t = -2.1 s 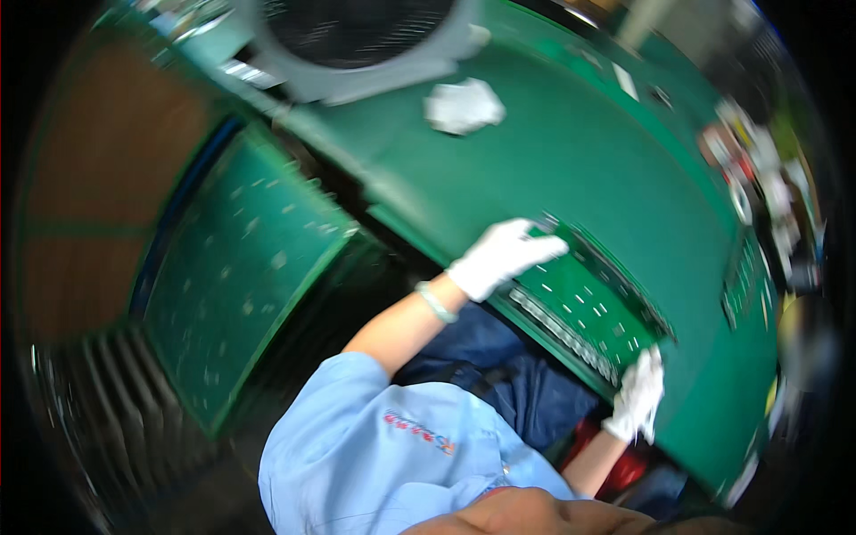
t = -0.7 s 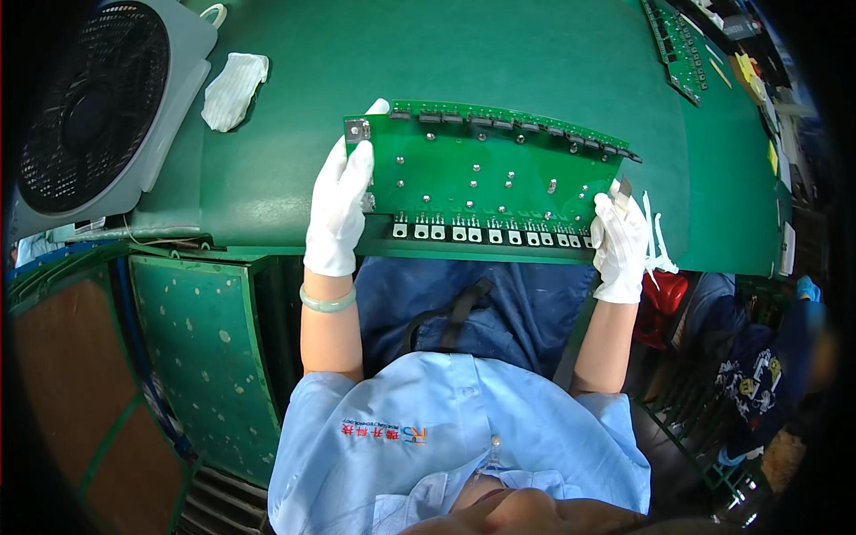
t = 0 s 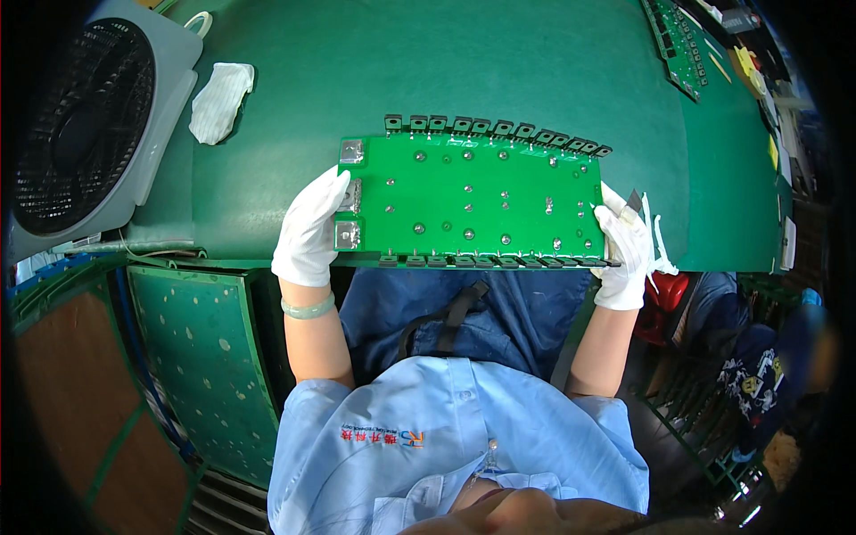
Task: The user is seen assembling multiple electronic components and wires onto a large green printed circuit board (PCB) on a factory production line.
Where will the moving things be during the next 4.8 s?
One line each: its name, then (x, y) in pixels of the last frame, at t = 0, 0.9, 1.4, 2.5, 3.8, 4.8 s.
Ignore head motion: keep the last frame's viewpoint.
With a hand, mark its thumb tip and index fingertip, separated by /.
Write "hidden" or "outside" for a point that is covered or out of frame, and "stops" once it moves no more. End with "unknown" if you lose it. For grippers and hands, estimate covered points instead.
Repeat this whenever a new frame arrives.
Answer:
large green circuit board with transistor rows: (475, 197) (476, 195) (460, 180) (484, 196) (461, 135) (460, 139)
small thin metal blade: (631, 206) hidden hidden (535, 301) hidden hidden
left hand: (340, 193)/(347, 167) (368, 169)/(365, 137) (377, 266)/(398, 266) (371, 205)/(395, 131) (368, 108)/(368, 89) (366, 111)/(367, 90)
right hand: (602, 213)/(592, 184) (607, 201)/(611, 177) (552, 271)/(549, 252) (512, 300)/(518, 258) (498, 189)/(468, 161) (495, 192)/(464, 167)

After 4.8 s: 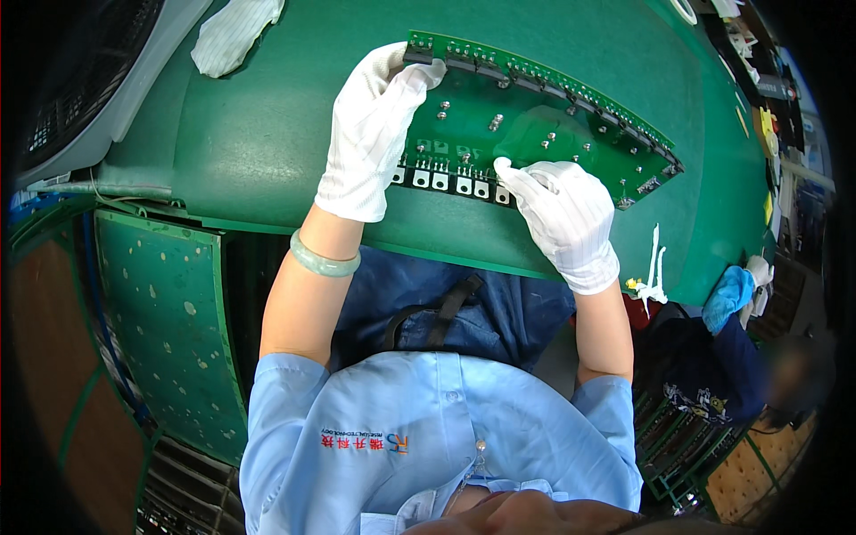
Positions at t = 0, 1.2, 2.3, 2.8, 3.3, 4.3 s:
small thin metal blade: hidden (480, 162) (501, 146) (516, 155) (501, 163) hidden
left hand: (428, 74)/(425, 51) (429, 79)/(429, 59) (425, 82)/(430, 59) (424, 83)/(426, 59) (426, 82)/(428, 59) (408, 78)/(404, 53)
right hand: (528, 193)/(510, 162) (515, 187)/(501, 152) (527, 166)/(529, 147) (527, 173)/(526, 148) (535, 181)/(522, 155) (545, 208)/(548, 181)

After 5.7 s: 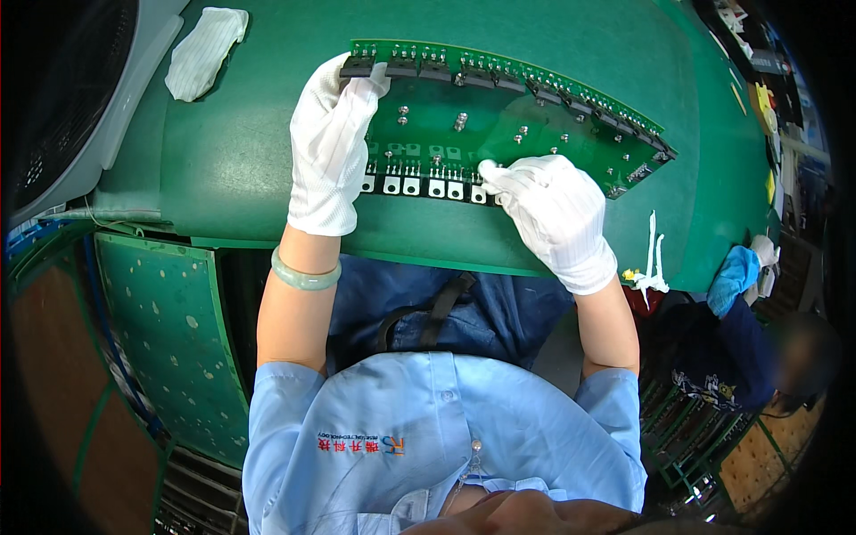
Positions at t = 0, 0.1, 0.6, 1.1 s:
right hand: (513, 193)/(498, 167) (515, 192)/(503, 169) (554, 256)/(582, 260) (563, 196)/(540, 160)

